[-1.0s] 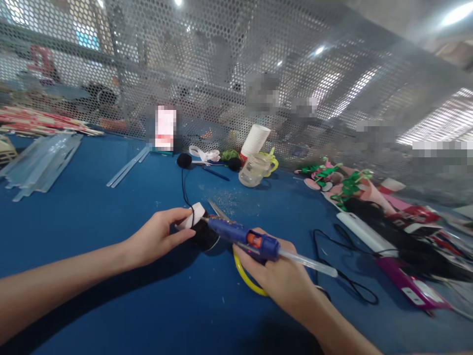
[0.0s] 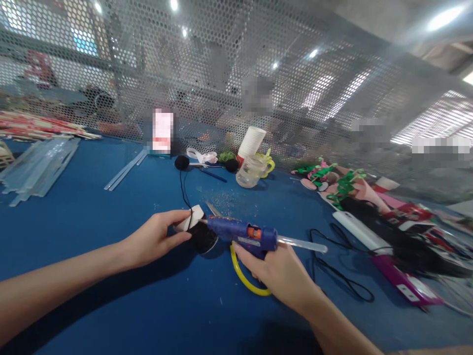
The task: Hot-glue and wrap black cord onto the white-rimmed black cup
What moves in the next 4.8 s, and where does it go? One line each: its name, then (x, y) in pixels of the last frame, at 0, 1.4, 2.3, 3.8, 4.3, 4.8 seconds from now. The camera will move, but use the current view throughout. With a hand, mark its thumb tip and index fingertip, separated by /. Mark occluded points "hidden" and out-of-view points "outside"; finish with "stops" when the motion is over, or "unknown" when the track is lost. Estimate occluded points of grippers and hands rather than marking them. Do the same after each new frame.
blue hot glue gun: (243, 235) (235, 243) (241, 216) hidden (259, 214) (259, 214)
left hand: (191, 232)/(194, 231) (191, 232)/(193, 231) (190, 234)/(196, 226) (189, 232)/(198, 213) (190, 233)/(199, 218) (190, 232)/(198, 220)
right hand: (245, 245)/(233, 247) (231, 247)/(230, 254) (234, 228)/(241, 242) (212, 204)/(212, 212) (211, 199)/(217, 211) (206, 201)/(212, 212)

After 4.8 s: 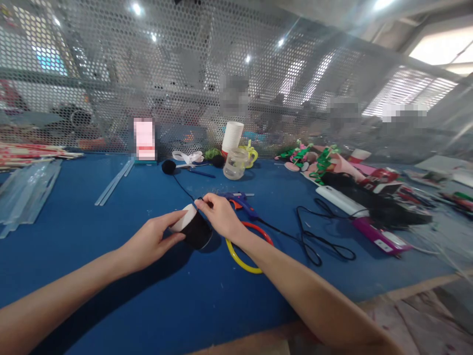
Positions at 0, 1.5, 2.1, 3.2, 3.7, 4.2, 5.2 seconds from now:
white-rimmed black cup: (194, 228) (203, 221) (197, 230) (195, 237) (195, 238) (195, 229) (194, 225)
blue hot glue gun: (240, 202) (240, 202) (240, 202) (240, 202) (240, 202) (240, 202) (230, 200)
left hand: (185, 232)/(191, 219) (172, 209)/(166, 222) (177, 215)/(177, 215) (196, 244)/(193, 242) (194, 239)/(194, 241) (189, 233)/(188, 241) (184, 227)/(185, 232)
right hand: (196, 200)/(203, 210) (213, 195)/(217, 207) (205, 205)/(206, 212) (200, 212)/(200, 218) (198, 216)/(199, 222) (227, 191)/(229, 196) (229, 215)/(229, 222)

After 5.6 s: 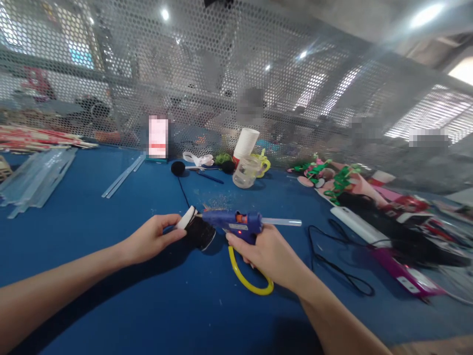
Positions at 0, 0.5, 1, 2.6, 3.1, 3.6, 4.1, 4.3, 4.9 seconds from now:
blue hot glue gun: (234, 221) (226, 235) (230, 232) (234, 218) (235, 220) (235, 220) (228, 231) (226, 233) (234, 217)
right hand: (230, 234)/(234, 246) (225, 242)/(222, 239) (227, 242)/(224, 241) (233, 231)/(239, 245) (232, 231)/(238, 246) (232, 234)/(238, 248) (229, 244)/(225, 245) (228, 245)/(222, 243) (231, 229)/(242, 247)

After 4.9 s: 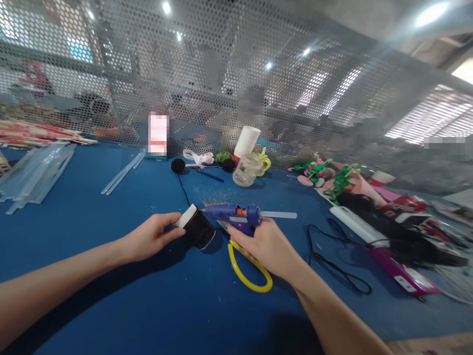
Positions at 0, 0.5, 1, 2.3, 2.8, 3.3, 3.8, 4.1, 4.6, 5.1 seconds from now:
white-rimmed black cup: (197, 228) (199, 229) (198, 227) (194, 232) (201, 235) (202, 235) (202, 238) (204, 234) (195, 215) (192, 220)
blue hot glue gun: (234, 215) (247, 196) hidden hidden (264, 210) stops
left hand: (186, 229)/(186, 234) (186, 230)/(181, 238) (186, 235)/(188, 239) (188, 226)/(182, 234) (188, 233)/(190, 235) (187, 236)/(194, 237) (187, 239)/(194, 242) (186, 237)/(194, 237) (188, 228)/(190, 219) (185, 221)/(188, 224)
right hand: (231, 227)/(242, 245) (241, 202)/(243, 208) (232, 199)/(236, 212) (227, 186)/(224, 198) (220, 191)/(218, 202) (210, 197)/(209, 209) (201, 204)/(207, 218) (205, 197)/(203, 217) (191, 229)/(193, 207) (182, 237)/(188, 205)

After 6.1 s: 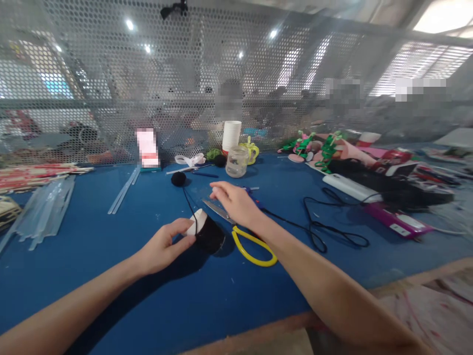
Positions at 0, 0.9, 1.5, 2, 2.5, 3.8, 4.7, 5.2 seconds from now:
white-rimmed black cup: (205, 232) (198, 219) stops
blue hot glue gun: (251, 195) (237, 177) (228, 208) (224, 218) (223, 221) (228, 214) stops
left hand: (196, 236)/(200, 239) (190, 224)/(189, 231) (190, 223)/(192, 230) (189, 224)/(189, 232) (190, 223)/(192, 228) (189, 225)/(196, 220) (190, 224)/(198, 218) (189, 225)/(197, 217)
right hand: (215, 189)/(209, 185) (241, 196)/(240, 193) (226, 222)/(232, 231) (227, 226)/(224, 230) (227, 229)/(223, 230) (230, 224)/(227, 229) (234, 225)/(224, 226) (234, 226)/(226, 226)

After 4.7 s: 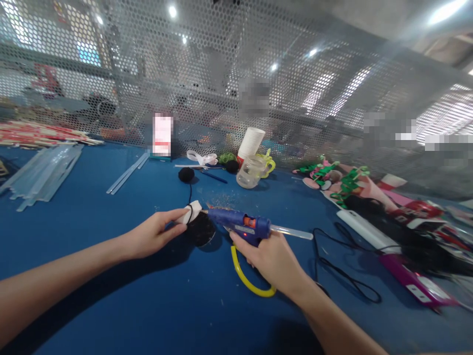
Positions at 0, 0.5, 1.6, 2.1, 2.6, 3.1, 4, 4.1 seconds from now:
blue hot glue gun: (240, 223) (240, 225) (240, 220) (238, 218) (225, 235) (237, 216) hidden hidden
left hand: (190, 225)/(199, 219) (189, 225)/(198, 218) (188, 224)/(198, 212) (187, 224)/(196, 213) (187, 223)/(195, 215) (187, 223)/(195, 213) (187, 234)/(200, 219) (188, 235)/(201, 223)
right hand: (238, 238)/(225, 236) (237, 240)/(227, 237) (233, 232)/(235, 241) (237, 235)/(226, 231) (227, 241)/(218, 244) (232, 225)/(235, 242) (230, 199)/(231, 205) (209, 199)/(207, 207)

